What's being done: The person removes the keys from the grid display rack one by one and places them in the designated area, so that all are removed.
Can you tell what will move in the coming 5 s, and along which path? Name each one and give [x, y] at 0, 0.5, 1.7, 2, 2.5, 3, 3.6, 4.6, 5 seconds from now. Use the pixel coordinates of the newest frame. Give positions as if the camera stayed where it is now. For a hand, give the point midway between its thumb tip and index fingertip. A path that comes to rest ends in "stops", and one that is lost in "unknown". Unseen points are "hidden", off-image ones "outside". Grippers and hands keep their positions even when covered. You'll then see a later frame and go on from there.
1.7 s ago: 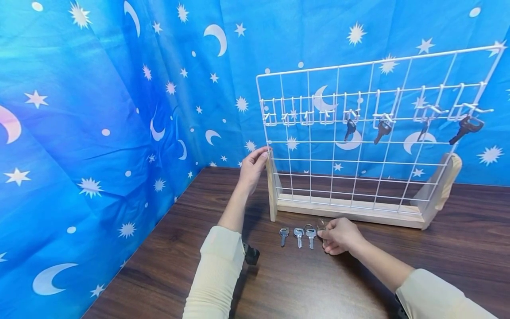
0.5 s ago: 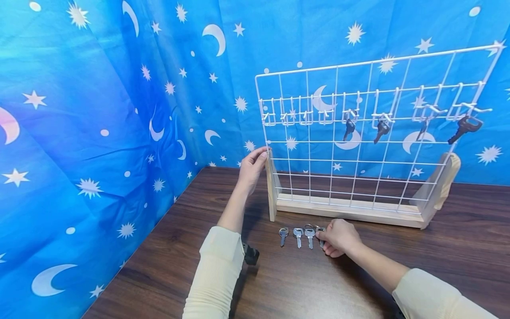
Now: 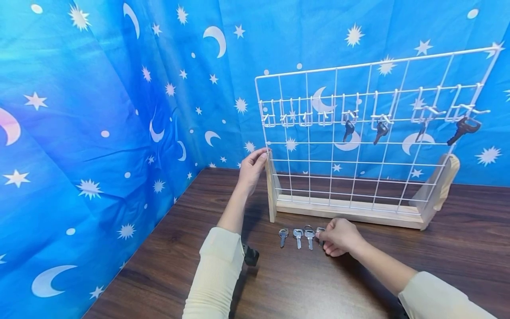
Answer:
slim silver key with ring: [348, 130] [348, 130] [348, 130] [349, 130] [352, 133] [355, 133] [361, 142] [353, 176] [348, 185]
right hand: [324, 236] [326, 210] [348, 130] [349, 126] [350, 131] [351, 132] [357, 140] [351, 172] [348, 180]

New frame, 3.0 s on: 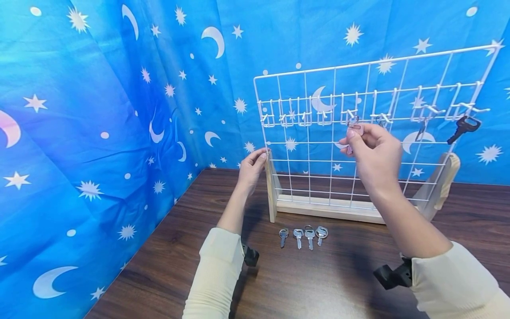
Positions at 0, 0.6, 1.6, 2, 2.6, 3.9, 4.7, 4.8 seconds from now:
slim silver key with ring: [355, 133] [360, 141] [352, 176] [348, 185] [340, 197] [337, 223] [335, 232] [334, 232]
right hand: [350, 132] [356, 139] [351, 171] [348, 180] [340, 195] [336, 225] [336, 234] [336, 235]

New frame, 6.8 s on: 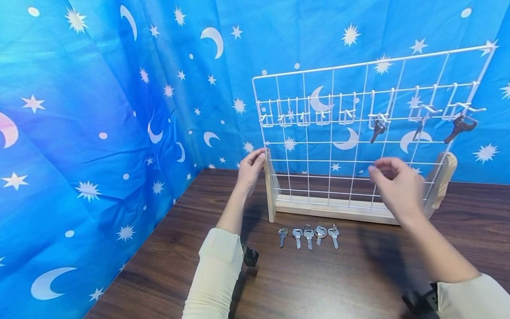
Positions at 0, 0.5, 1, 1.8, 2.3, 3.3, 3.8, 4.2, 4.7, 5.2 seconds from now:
square-headed silver key with ring: [378, 129] [378, 129] [380, 127] [385, 132] [388, 136] [393, 142] [386, 157] [375, 170] [370, 182] [360, 198]
right hand: [373, 165] [381, 133] [381, 128] [385, 131] [387, 136] [391, 143] [386, 157] [376, 169] [371, 181] [362, 196]

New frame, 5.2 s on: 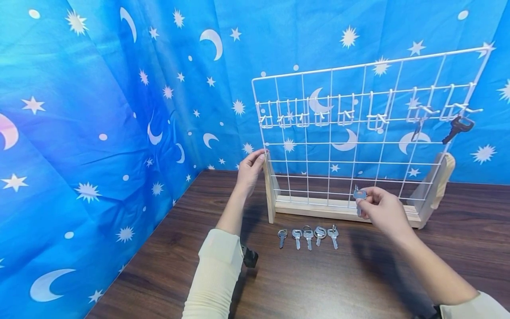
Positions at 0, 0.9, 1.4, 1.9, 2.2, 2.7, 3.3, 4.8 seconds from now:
square-headed silver key with ring: [359, 198] [352, 218] [349, 229] [348, 232] stops
right hand: [361, 197] [353, 220] [352, 230] [350, 234] [350, 235] [349, 235] [350, 235] [410, 157]

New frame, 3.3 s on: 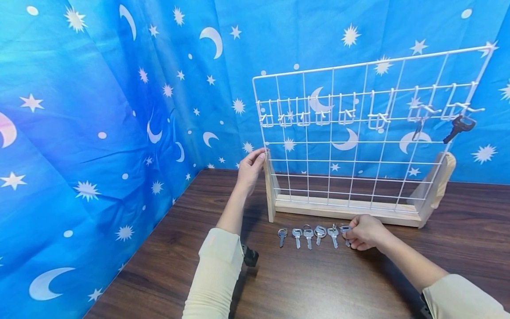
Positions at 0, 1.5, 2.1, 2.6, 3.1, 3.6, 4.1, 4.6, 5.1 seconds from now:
silver key with ring: [418, 128] [418, 128] [418, 128] [423, 126] [427, 131] [434, 132] [438, 130] [428, 146] [411, 164]
right hand: [350, 234] [411, 156] [419, 125] [424, 127] [428, 130] [433, 133] [437, 130] [429, 145] [413, 161]

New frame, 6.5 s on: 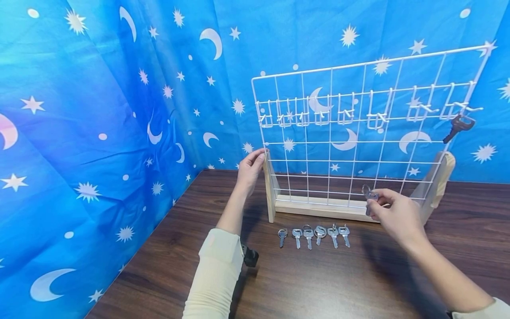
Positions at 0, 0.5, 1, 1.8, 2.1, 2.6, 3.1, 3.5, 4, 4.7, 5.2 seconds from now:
silver key with ring: [371, 199] [364, 211] [359, 225] [358, 233] stops
right hand: [372, 196] [365, 210] [361, 228] [361, 236] [360, 236] [360, 236] [361, 235] [361, 235] [381, 209] [457, 131] [458, 122]

